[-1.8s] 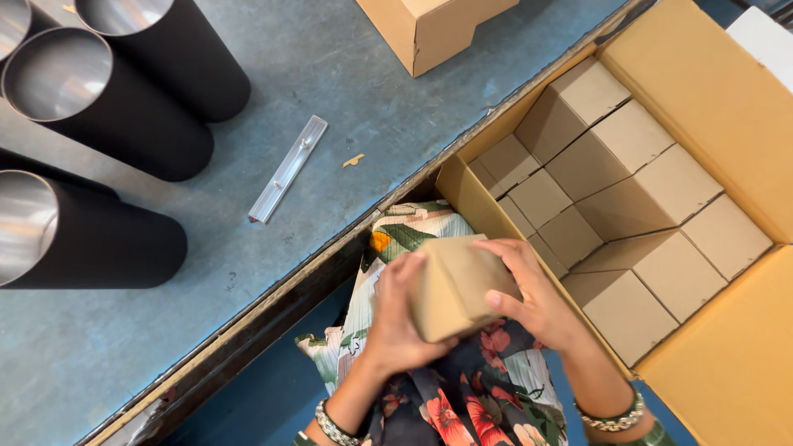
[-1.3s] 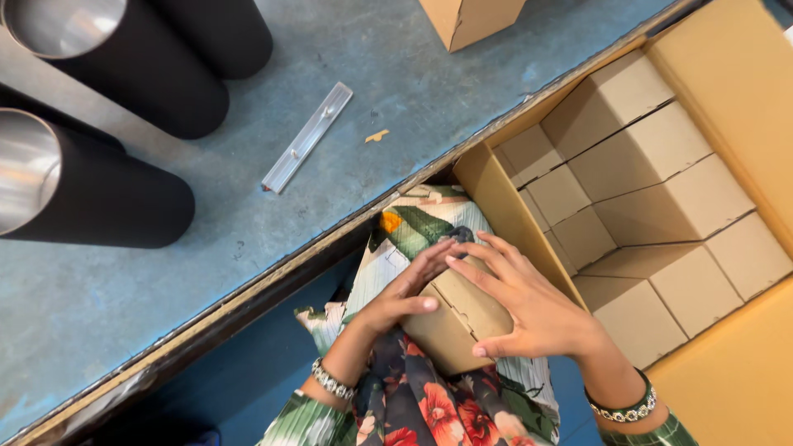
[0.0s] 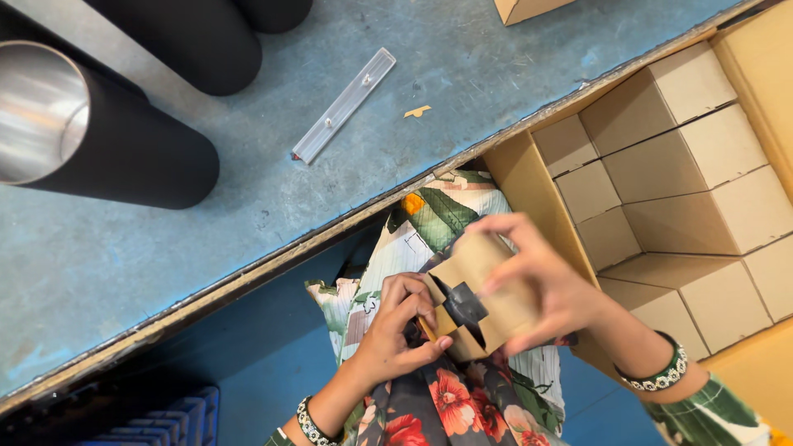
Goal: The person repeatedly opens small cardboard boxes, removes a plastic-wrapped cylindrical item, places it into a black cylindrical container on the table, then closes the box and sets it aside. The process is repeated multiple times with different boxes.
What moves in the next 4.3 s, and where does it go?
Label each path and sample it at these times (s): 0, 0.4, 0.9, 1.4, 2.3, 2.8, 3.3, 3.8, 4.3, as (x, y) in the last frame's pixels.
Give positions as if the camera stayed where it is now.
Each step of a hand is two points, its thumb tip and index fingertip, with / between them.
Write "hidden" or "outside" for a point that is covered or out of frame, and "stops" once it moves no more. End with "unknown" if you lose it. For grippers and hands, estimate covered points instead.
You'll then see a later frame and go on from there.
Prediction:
small cardboard box: (477, 304) (491, 292) (486, 295) (477, 297) (488, 278) (484, 273) (502, 276) (502, 266) (504, 263)
black metal cylinder: hidden hidden (474, 298) (460, 293) (476, 282) (476, 282) (488, 289) (487, 268) (491, 267)
clear plastic bag: hidden hidden (471, 300) (452, 293) (473, 274) (472, 276) (481, 285) (482, 261) (484, 259)
left hand: (450, 344)/(430, 322) (451, 310)/(440, 270) (460, 307)/(447, 261) (408, 260)/(406, 242) (496, 367)/(528, 347) (484, 366)/(509, 323) (511, 379)/(538, 353) (482, 326)/(484, 297) (482, 323)/(474, 306)
right hand: (523, 353)/(491, 284) (640, 237)/(550, 193) (593, 240)/(521, 213) (580, 242)/(540, 214) (567, 247)/(534, 235) (522, 307)/(522, 288) (512, 317)/(494, 278) (503, 287)/(508, 278) (503, 313)/(495, 296)

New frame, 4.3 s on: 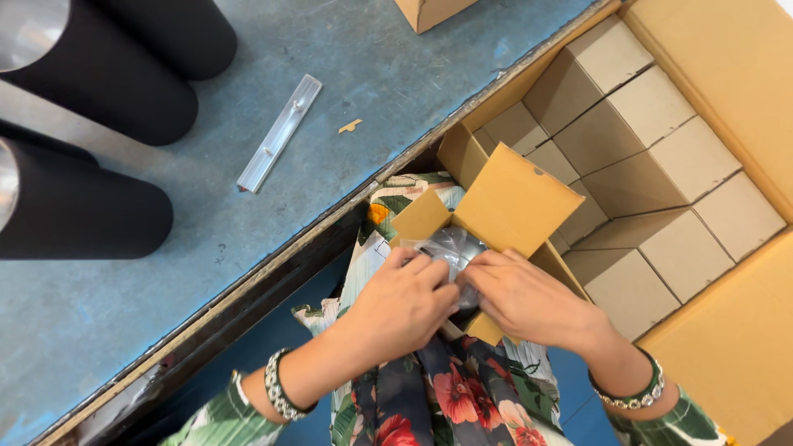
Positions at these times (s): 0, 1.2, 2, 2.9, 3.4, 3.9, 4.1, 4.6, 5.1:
small cardboard box: (468, 254) (473, 243) (469, 245) (470, 247) (460, 261) (455, 266) (464, 264) (452, 272) (458, 260)
black metal cylinder: (455, 260) (445, 292) (68, 153) (103, 103) stops
clear plastic bag: (449, 254) (430, 266) (432, 288) (437, 277) (444, 272) (438, 268) (438, 272) (436, 285) hidden
left hand: (456, 316)/(446, 301) (444, 350)/(435, 344) (124, 202)/(84, 223) (446, 378)/(450, 312) (456, 360)/(442, 326) (393, 283)/(369, 243) (447, 320)/(420, 259) (442, 328)/(427, 304) (434, 328)/(422, 310)
right hand: (477, 303)/(467, 287) (449, 339)/(473, 234) (478, 291)/(455, 275) (473, 323)/(479, 288) (501, 302)/(493, 245) (482, 264)/(479, 240) (480, 258)/(478, 230) (467, 244)/(449, 217) (440, 311)/(417, 269)

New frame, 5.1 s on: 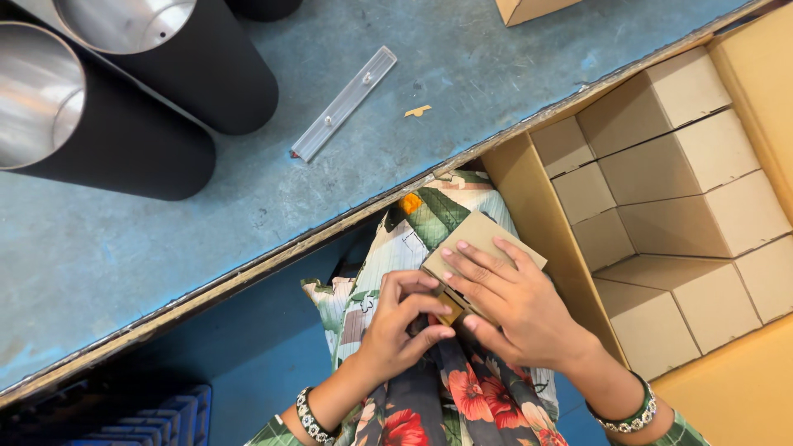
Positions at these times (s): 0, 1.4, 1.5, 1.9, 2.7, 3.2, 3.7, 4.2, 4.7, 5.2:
small cardboard box: (483, 266) (518, 289) (565, 215) outside outside outside outside outside hidden hidden
small cardboard box: (688, 159) (688, 159) (688, 159) (688, 159) (688, 159) (671, 172) (644, 258) (529, 280) (488, 310) (481, 305)
left hand: (451, 331)/(442, 311) (447, 294)/(443, 276) (417, 264)/(414, 252) (405, 176)/(384, 147) (393, 187)/(376, 164) (406, 186)/(391, 163) (542, 338)/(573, 274) (479, 310)/(500, 227) (457, 278)/(481, 241) (439, 297)/(449, 256)
right hand: (465, 317)/(449, 271) (539, 313)/(526, 232) (615, 277)/(647, 185) outside (674, 116)/(762, 93) (610, 186)/(695, 109) (683, 293)/(688, 221) (547, 319)/(556, 251) (490, 363)/(479, 256) (481, 365)/(464, 286)

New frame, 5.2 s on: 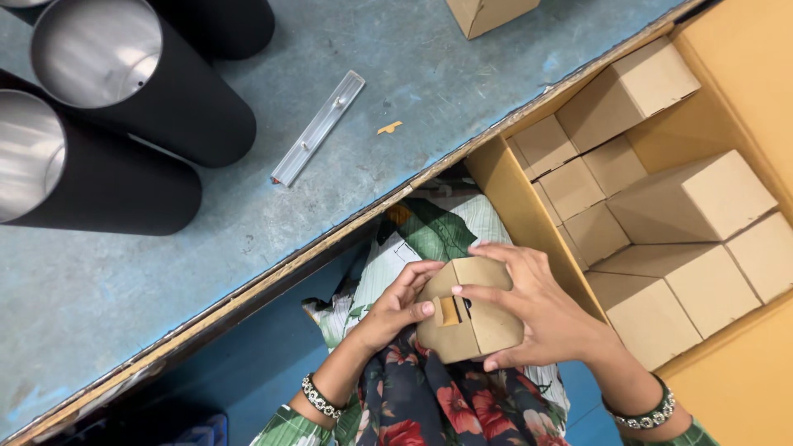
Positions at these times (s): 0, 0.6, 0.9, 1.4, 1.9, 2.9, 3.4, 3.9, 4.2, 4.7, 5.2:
small cardboard box: (468, 310) (470, 315) (470, 306) (475, 300) (500, 314) (507, 301) (480, 308) (451, 341) (456, 336) (459, 334) (458, 348)
black metal cylinder: hidden hidden hidden hidden (478, 299) (476, 292) (461, 299) (426, 322) (436, 322) (437, 317) (429, 325)
clear plastic bag: hidden hidden (449, 303) (448, 288) (475, 297) (476, 291) (461, 293) (423, 313) (432, 318) (430, 299) (424, 312)
left hand: (435, 305)/(442, 264) (417, 312)/(431, 316) (402, 296)/(412, 309) (447, 290)/(450, 249) (459, 283)/(453, 252) (477, 365)/(502, 363) (437, 342)/(452, 336) (383, 349)/(381, 336) (415, 339)/(425, 321) (441, 373)/(437, 366) (414, 357)/(431, 293)
right hand: (480, 371)/(455, 293) (492, 372)/(474, 319) (556, 326)/(527, 266) (645, 281)/(585, 221) (655, 311)/(588, 228) (615, 310)/(547, 214) (493, 344)/(472, 271) (463, 359)/(450, 247) (469, 351)/(455, 245) (481, 353)/(469, 257) (472, 359)/(450, 253)

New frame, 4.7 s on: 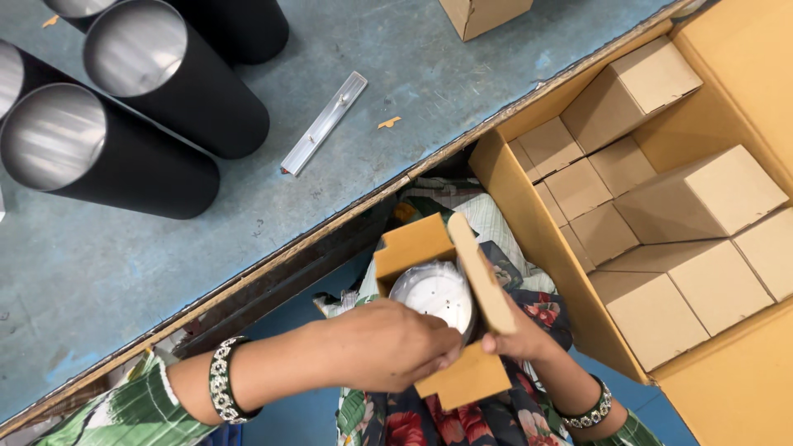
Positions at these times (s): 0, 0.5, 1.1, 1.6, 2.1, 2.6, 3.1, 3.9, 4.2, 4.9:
small cardboard box: (446, 310) (438, 312) (414, 317) (401, 305) (389, 301) (417, 295) (459, 313) (456, 310) (459, 302) (470, 275)
black metal cylinder: (434, 304) (425, 310) hidden hidden hidden (341, 277) (328, 285) (261, 10) (226, 25) (226, 25)
clear plastic bag: (431, 291) (425, 303) (397, 353) (388, 344) (393, 333) (398, 323) (432, 327) (404, 291) (413, 280) (470, 286)
left hand: (438, 359)/(434, 353) (415, 347)/(433, 286) (403, 346)/(422, 328) (408, 335)/(409, 325) (410, 316)/(419, 291) (364, 337)/(336, 336) (281, 366)/(263, 347) outside (352, 84)/outside (461, 287)/(462, 283)
right hand: (482, 346)/(473, 255) (468, 346)/(452, 248) (425, 357)/(431, 246) (404, 331)/(421, 234) (384, 325)/(387, 230) (427, 327)/(420, 229) (477, 337)/(453, 247) (491, 342)/(465, 255) (493, 329)/(470, 240) (510, 292)/(477, 234)

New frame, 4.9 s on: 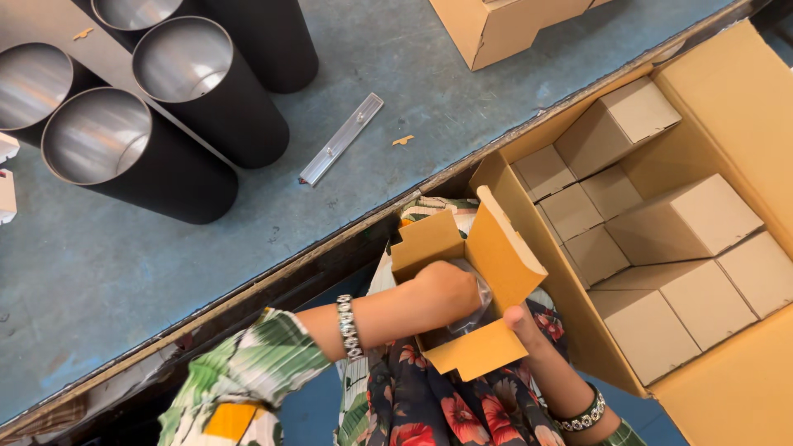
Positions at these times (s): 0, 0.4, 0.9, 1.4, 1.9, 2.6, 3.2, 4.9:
small cardboard box: (471, 291) (479, 290) (496, 288) (487, 295) (469, 305) (464, 318) (463, 320) outside
left hand: (459, 304)/(461, 300) (442, 276)/(440, 238) (482, 369)/(451, 257) (470, 311)/(468, 289) (447, 328)/(433, 311) (443, 308)/(443, 302) (452, 313)/(436, 298) (424, 208)/(416, 201)
right hand: (511, 306)/(476, 252) (524, 301)/(478, 258) (545, 296)/(494, 254) (542, 291)/(484, 251) (489, 341)/(473, 296) (471, 369)/(429, 261) (472, 375)/(433, 264) unknown

